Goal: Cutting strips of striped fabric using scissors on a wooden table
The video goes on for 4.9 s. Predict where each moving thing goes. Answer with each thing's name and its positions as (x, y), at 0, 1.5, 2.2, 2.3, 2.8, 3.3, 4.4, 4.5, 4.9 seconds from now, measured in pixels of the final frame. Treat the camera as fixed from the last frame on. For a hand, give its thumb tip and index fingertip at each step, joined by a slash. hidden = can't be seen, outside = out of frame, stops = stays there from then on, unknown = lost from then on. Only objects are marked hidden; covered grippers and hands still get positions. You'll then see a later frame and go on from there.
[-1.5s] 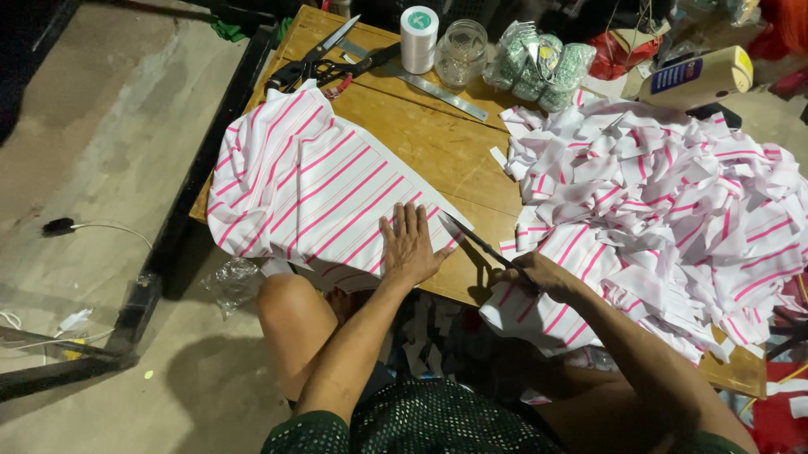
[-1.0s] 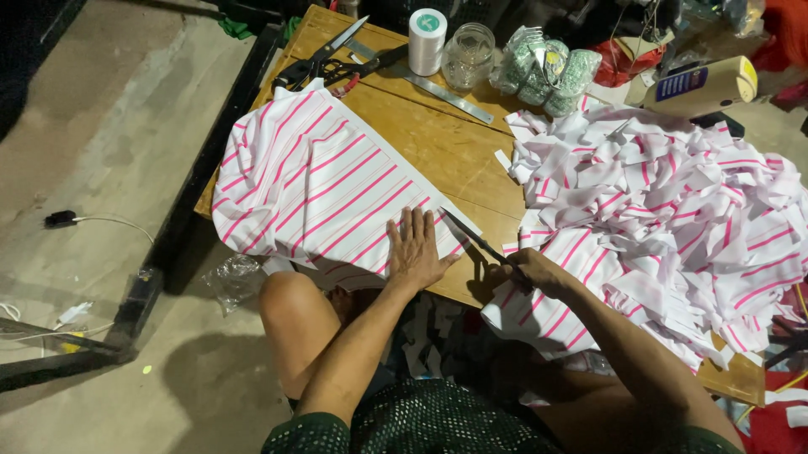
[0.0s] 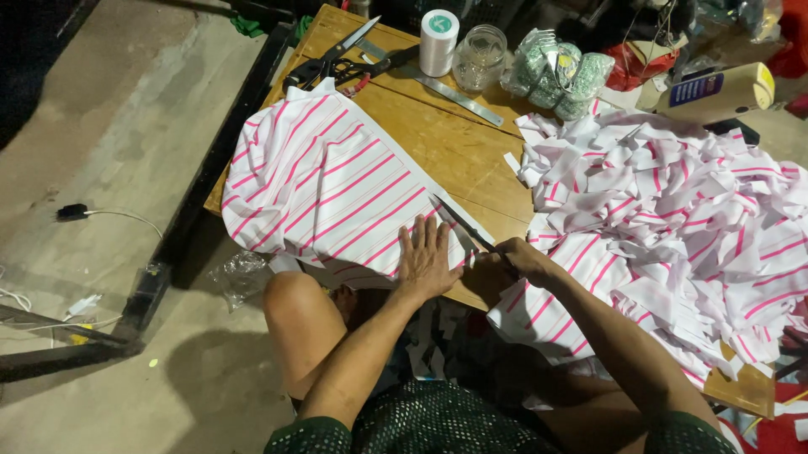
black-handled scissors: (475, 235) (453, 214) (461, 230) (466, 238) (476, 254) (470, 255) (457, 244) stops
white fabric piece with pink stripes: (341, 187) (341, 191) (347, 198) stops
left hand: (463, 271)/(444, 224) (472, 290)/(453, 262) (415, 216)/(410, 199) (403, 203)/(394, 180) (426, 235)/(399, 178) (426, 237)/(399, 181) (429, 246)/(402, 190) stops
right hand: (498, 261)/(502, 270) (457, 237)/(472, 248) (470, 253)/(483, 263) (464, 268)/(482, 280) (481, 284)/(492, 295) (468, 284)/(483, 296) (453, 267)/(468, 278) stops

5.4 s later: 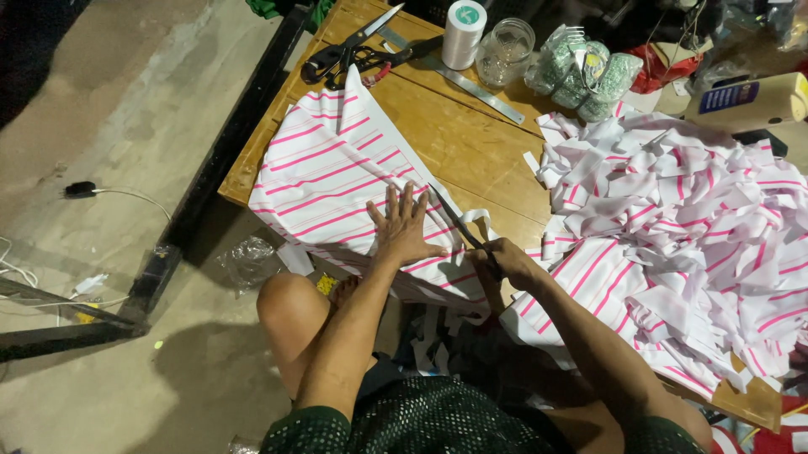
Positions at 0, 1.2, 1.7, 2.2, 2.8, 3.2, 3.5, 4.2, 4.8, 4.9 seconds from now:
black-handled scissors: (465, 232) (458, 222) (455, 219) (444, 209) (438, 203) (445, 219) (446, 226) (448, 241) (441, 232) (441, 233)
left hand: (449, 254)/(425, 194) (440, 261)/(428, 205) (441, 263)/(429, 206) (448, 271)/(431, 211) (449, 276)/(431, 221) (408, 204)/(403, 178) (410, 198)/(391, 163) (415, 212)/(393, 171) stops
right hand: (466, 256)/(481, 267) (461, 246)/(472, 258) (460, 245)/(469, 255) (446, 236)/(457, 246) (436, 221)/(449, 231) (435, 243)/(447, 251) (442, 253)/(454, 263) (441, 266)/(453, 279) (430, 255)/(439, 267) (437, 257)/(441, 267)

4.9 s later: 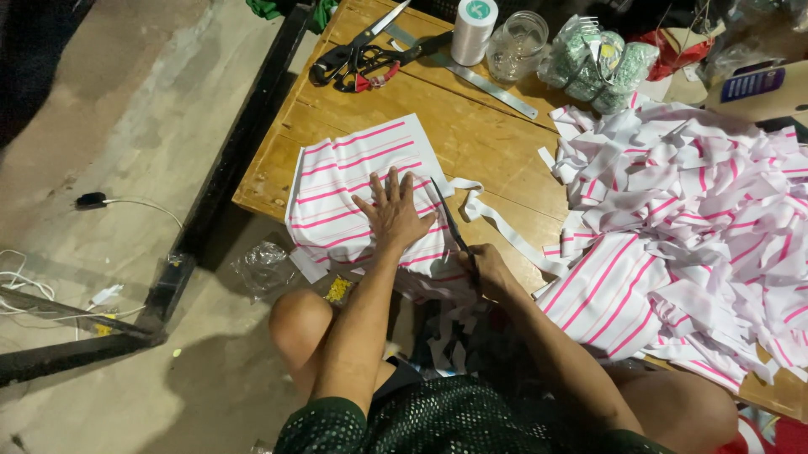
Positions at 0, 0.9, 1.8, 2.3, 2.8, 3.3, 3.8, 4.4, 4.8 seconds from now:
black-handled scissors: (457, 233) (442, 198) (433, 176) (429, 165) (428, 160) (427, 158) (493, 167) (523, 180) (535, 183)
left hand: (434, 215)/(408, 176) (430, 220)/(409, 178) (421, 226)/(407, 178) (426, 227)/(407, 178) (428, 225)/(407, 178) (429, 224)/(407, 178) (433, 217)/(408, 176) (434, 213)/(409, 176) (430, 210)/(407, 175)
right hand: (454, 258)/(459, 268) (435, 213)/(450, 230) (430, 198)/(440, 210) (428, 190)/(437, 201) (426, 184)/(434, 194) (424, 180)/(433, 190) (505, 198)/(507, 200) (504, 215)/(513, 207) (446, 256)/(441, 239)

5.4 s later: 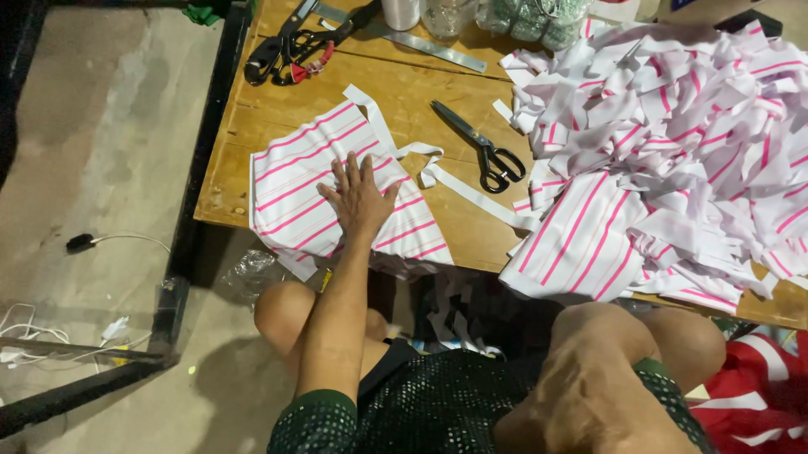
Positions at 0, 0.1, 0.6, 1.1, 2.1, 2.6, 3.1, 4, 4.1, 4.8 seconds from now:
white fabric piece with pink stripes: (341, 195) (339, 194) (343, 193) (342, 190) (345, 193) (342, 187) (353, 193) (362, 191) (359, 189) (314, 169)
long white fabric strip: (432, 173) (432, 173) (432, 173) (432, 173) (457, 166) (490, 78) stops
left hand: (396, 188)/(367, 158) (395, 188)/(366, 158) (396, 188)/(367, 157) (397, 186)/(367, 157) (399, 187)/(369, 158) (392, 172)/(365, 147) (416, 200)/(413, 189) (359, 163)/(352, 149) (394, 187)/(400, 182) (375, 160)/(363, 140)
right hand: (691, 441)/(552, 407) (674, 431)/(547, 398) (557, 295)/(519, 286) (557, 383)/(510, 347) (499, 143)/(500, 140) (466, 197)/(463, 181) (441, 211)/(434, 199) (419, 233)/(435, 211) (428, 202)/(437, 186) (415, 236)/(408, 220)

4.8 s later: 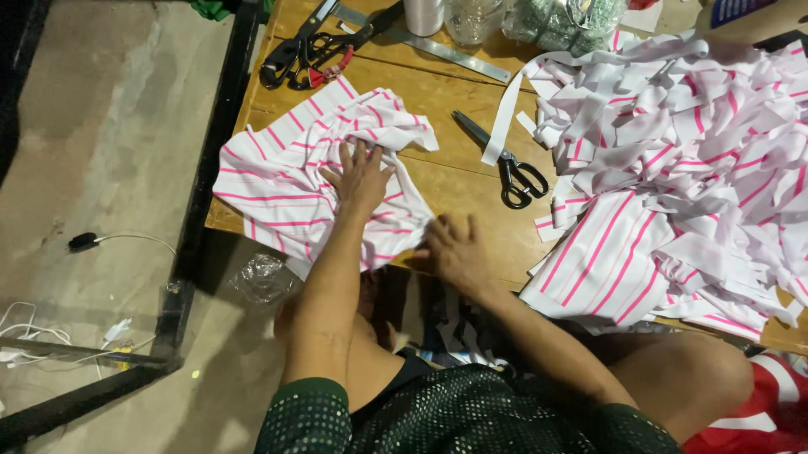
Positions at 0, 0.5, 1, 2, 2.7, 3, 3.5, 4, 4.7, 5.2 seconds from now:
black-handled scissors: (504, 156) (504, 156) (504, 156) (504, 156) (504, 156) (504, 156) (505, 162) (517, 217) (518, 299) (510, 288)
white fabric piece with pink stripes: (328, 177) (328, 178) (325, 176) (328, 177) (345, 185) (346, 181) (351, 179) stops
left hand: (391, 169)/(379, 147) (382, 172)/(357, 152) (417, 180)/(418, 141) (380, 132)/(367, 135) (372, 153)/(360, 133) (409, 186)/(393, 148) (421, 177)/(411, 147) (473, 242)/(451, 176) (457, 230)/(431, 197) (459, 231)/(432, 197)
right hand: (431, 249)/(424, 232) (454, 225)/(441, 201) (437, 184)/(438, 186) (423, 240)/(433, 204) (485, 213)/(486, 205) (449, 235)/(443, 215) (520, 191)/(521, 177) (517, 243)/(509, 240) (506, 330)/(521, 338) (501, 307)/(515, 317)

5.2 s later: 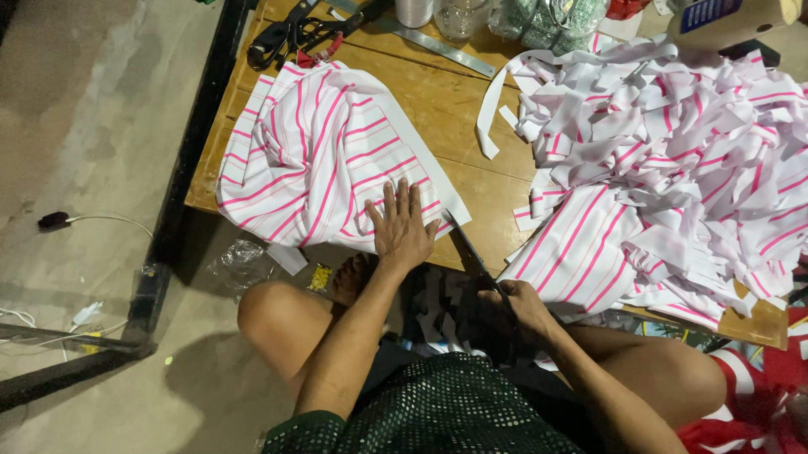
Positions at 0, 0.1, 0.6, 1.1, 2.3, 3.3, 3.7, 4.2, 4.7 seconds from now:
black-handled scissors: (485, 272) (485, 273) (477, 267) (470, 259) (457, 240) (453, 235) (461, 251) (451, 228) (447, 230)
left hand: (439, 220)/(414, 186) (439, 223)/(413, 187) (439, 229)/(415, 193) (440, 235)/(420, 199) (440, 245)/(423, 208) (438, 253)/(431, 217) (443, 256)/(433, 221) (435, 273)/(436, 230) (425, 205)/(398, 155)
right hand: (477, 295)/(491, 306) (478, 299)/(492, 310) (469, 291)/(482, 301) (463, 284)/(476, 294) (443, 264)/(462, 278) (435, 253)/(454, 266) (456, 277)/(469, 287) (446, 253)/(456, 263) (437, 250)/(452, 263)

